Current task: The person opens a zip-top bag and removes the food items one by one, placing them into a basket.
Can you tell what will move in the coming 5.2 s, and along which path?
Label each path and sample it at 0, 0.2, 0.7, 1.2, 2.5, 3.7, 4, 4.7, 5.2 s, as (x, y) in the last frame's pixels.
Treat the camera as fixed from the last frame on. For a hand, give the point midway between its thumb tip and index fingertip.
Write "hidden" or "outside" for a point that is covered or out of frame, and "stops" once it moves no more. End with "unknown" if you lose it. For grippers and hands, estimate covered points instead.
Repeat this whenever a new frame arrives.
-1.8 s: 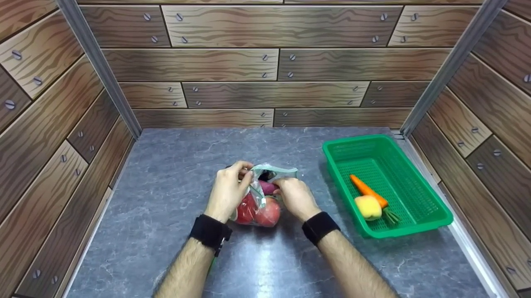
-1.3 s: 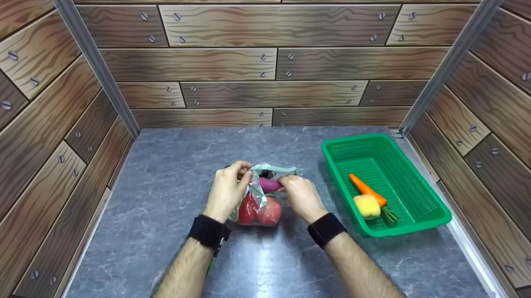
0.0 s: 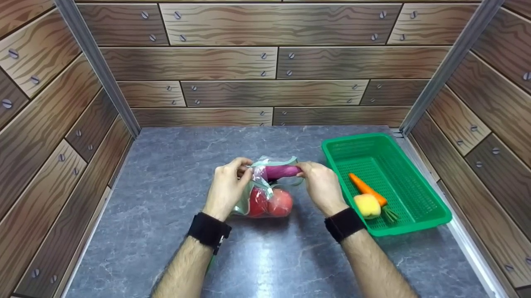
long magenta eggplant: (278, 172) (281, 170) (292, 162) (311, 151) (360, 145) (387, 168) (386, 170) (391, 189) (391, 189)
right hand: (303, 174) (309, 171) (330, 165) (354, 159) (398, 161) (421, 186) (418, 187) (408, 179) (386, 170)

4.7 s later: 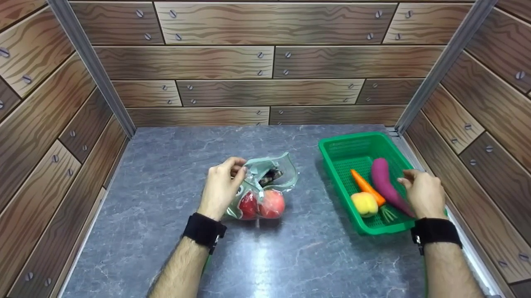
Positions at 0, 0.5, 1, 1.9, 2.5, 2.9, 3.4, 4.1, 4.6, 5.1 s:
clear zip-top bag: (261, 186) (261, 186) (261, 187) (264, 189) (264, 191) (262, 193) (261, 192) (259, 197) stops
red-yellow apple: (271, 204) (271, 204) (271, 204) (271, 204) (271, 204) (271, 204) (271, 204) (268, 221) (268, 216) (269, 217)
left hand: (254, 169) (254, 170) (255, 170) (256, 172) (259, 179) (258, 182) (257, 182) (258, 186) (258, 189) (259, 192)
right hand: (404, 178) (382, 169) (358, 164) (320, 172) (300, 185) (286, 190) (281, 196) (278, 212) (270, 219) (272, 219)

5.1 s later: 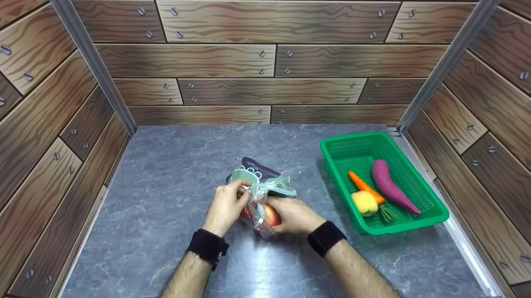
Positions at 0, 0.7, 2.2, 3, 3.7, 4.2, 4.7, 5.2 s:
clear zip-top bag: (257, 196) (258, 193) (267, 192) stops
red-yellow apple: (270, 216) (276, 207) (302, 177) (333, 164) (353, 163) (356, 170) (354, 184) (356, 174)
left hand: (260, 191) (258, 190) (262, 175) stops
right hand: (272, 218) (282, 211) (311, 182) (341, 168) (359, 165) (361, 173) (361, 181) (357, 175)

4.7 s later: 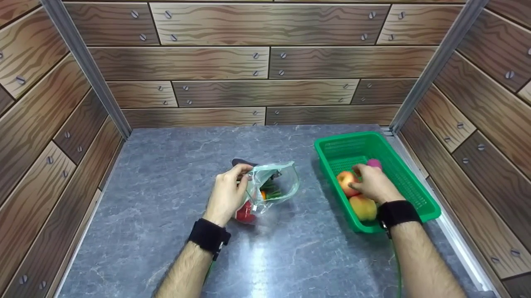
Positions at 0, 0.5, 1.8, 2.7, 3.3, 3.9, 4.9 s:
clear zip-top bag: (265, 190) (265, 191) (266, 192) (263, 193) (262, 195) (259, 197) (254, 197)
left hand: (259, 175) (259, 176) (259, 176) (258, 176) (258, 178) (261, 182) (262, 187)
right hand: (355, 181) (351, 175) (311, 172) (288, 183) (282, 191) (283, 200) (285, 208)

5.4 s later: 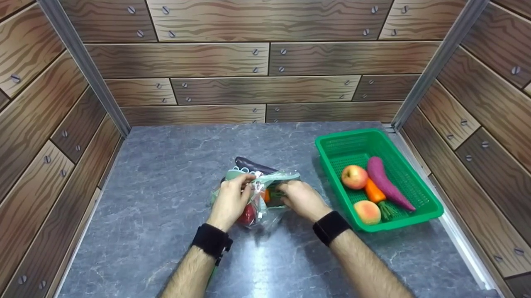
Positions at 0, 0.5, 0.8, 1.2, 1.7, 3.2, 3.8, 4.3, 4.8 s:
orange carrot with green top: (265, 195) (267, 190) (269, 186) (272, 182) (276, 176) (298, 165) (309, 161) (321, 157) (335, 153)
left hand: (262, 184) (261, 182) (261, 180) (262, 177) (261, 175) (257, 173) stops
right hand: (288, 200) (288, 191) (292, 187) (296, 181) (304, 176) (331, 168) (343, 165) (357, 162) (372, 159)

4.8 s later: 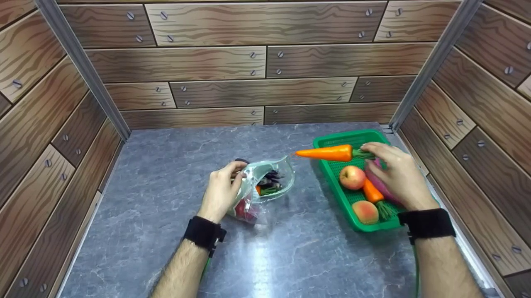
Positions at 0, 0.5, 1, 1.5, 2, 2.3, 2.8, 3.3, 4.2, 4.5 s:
orange carrot with green top: (332, 153) (345, 149) (347, 153) (352, 158) (350, 166) (350, 169) (345, 174) (342, 177) stops
right hand: (369, 159) (381, 158) (380, 162) (383, 169) (381, 175) (379, 179) (368, 186) (360, 191) (349, 186) (340, 182)

